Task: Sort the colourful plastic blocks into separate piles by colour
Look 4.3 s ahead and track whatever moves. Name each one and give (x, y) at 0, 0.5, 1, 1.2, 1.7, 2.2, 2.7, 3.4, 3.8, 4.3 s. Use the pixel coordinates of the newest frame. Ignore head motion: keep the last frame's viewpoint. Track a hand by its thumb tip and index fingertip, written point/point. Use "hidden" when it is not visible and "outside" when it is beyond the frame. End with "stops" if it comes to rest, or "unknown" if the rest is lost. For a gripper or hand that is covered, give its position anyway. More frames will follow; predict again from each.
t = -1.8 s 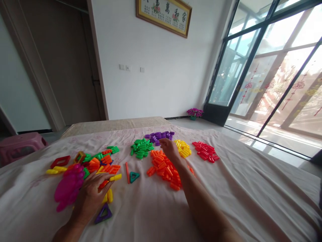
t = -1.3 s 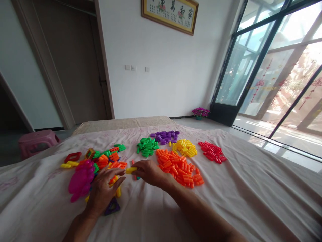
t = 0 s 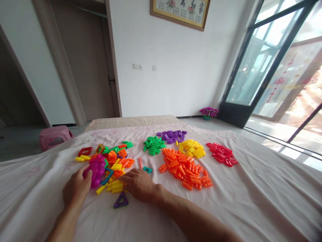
yellow plastic block: (117, 188) (119, 191) (165, 145) (183, 141) hidden hidden hidden hidden hidden hidden
yellow plastic peg block: (131, 183) (131, 183) (131, 183) (131, 183) (131, 183) (146, 164) hidden hidden hidden hidden
yellow plastic peg block: hidden hidden (124, 179) (124, 179) (124, 179) (124, 179) (124, 179) (124, 181) (123, 182) (165, 143)
right hand: (122, 188)/(118, 182) (121, 194)/(114, 187) (167, 149)/(163, 143) (186, 144)/(184, 138) (142, 169)/(138, 164) (147, 167)/(142, 163) (184, 142)/(182, 135) (127, 186)/(125, 183) (126, 185)/(123, 183) (169, 145)/(165, 144)

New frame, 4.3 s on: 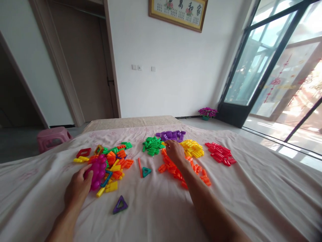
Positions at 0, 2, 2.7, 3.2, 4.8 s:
orange plastic block: hidden (131, 162) (130, 162) (143, 153) hidden
right hand: (168, 146)/(165, 144) (171, 153)/(168, 148) (130, 169)/(130, 158) (146, 158)/(140, 147) (165, 152)/(158, 146)

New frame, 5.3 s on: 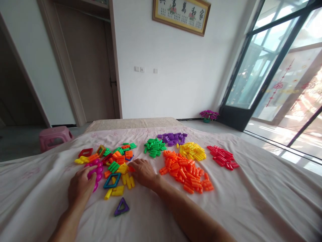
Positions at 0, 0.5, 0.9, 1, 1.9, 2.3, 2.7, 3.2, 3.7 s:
orange plastic block: (131, 168) (159, 153) (172, 154) hidden hidden hidden hidden hidden hidden
orange plastic block: (129, 155) (129, 155) (129, 155) (129, 155) (131, 155) (156, 153) hidden hidden hidden
orange plastic block: hidden hidden hidden hidden hidden (121, 160) (121, 160) (121, 160) (128, 161)
right hand: (131, 174)/(128, 166) (161, 156)/(157, 146) (178, 156)/(174, 149) unknown

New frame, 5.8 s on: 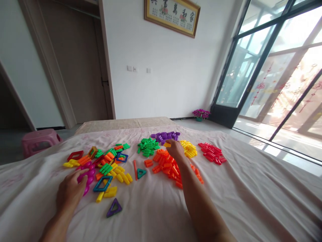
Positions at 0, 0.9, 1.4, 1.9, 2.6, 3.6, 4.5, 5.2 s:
yellow plastic peg block: (129, 177) (127, 177) (136, 165) (172, 142) hidden hidden hidden hidden
yellow plastic block: hidden hidden (119, 170) (119, 170) (119, 170) (119, 170) (123, 176) (174, 141)
right hand: (170, 148)/(166, 141) (121, 184)/(122, 172) (136, 168)/(130, 161) (172, 144)/(170, 138) (122, 180)/(123, 171) (175, 141)/(174, 136) (121, 180)/(120, 176) (176, 144)/(174, 138)

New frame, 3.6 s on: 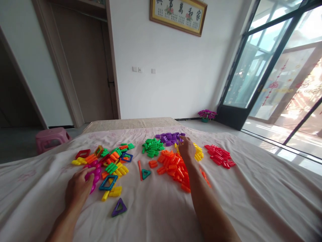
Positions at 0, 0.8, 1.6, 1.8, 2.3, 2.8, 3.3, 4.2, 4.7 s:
yellow plastic block: (123, 170) (127, 176) (179, 143) hidden hidden hidden hidden hidden hidden
yellow plastic block: (117, 173) (117, 173) (117, 173) (117, 173) (117, 173) (121, 182) (163, 146) hidden hidden
right hand: (180, 142)/(178, 137) (126, 180)/(124, 176) (181, 146)/(179, 139) (180, 144)/(177, 138) (125, 183)/(117, 172) (121, 188)/(116, 181) (163, 148)/(164, 144) unknown

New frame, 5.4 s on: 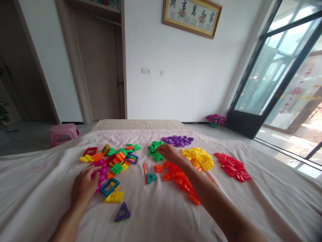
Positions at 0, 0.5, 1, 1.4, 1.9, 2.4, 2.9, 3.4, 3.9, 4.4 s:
wide yellow plastic block: (117, 197) (117, 194) (172, 150) hidden hidden hidden hidden hidden hidden hidden
yellow plastic peg block: hidden hidden (115, 189) (115, 189) (115, 189) (118, 192) (157, 158) hidden hidden hidden
yellow plastic peg block: (108, 198) (108, 198) (108, 198) (108, 198) (108, 198) (112, 197) (117, 191) (117, 191) (115, 189) (151, 156)
right hand: (160, 152)/(156, 152) (119, 200)/(119, 189) (175, 153)/(173, 149) (180, 149)/(177, 145) (108, 208)/(111, 191) (112, 205)/(111, 194) (160, 161)/(154, 159) (188, 148)/(185, 144) (114, 204)/(112, 199) (153, 160)/(148, 155)

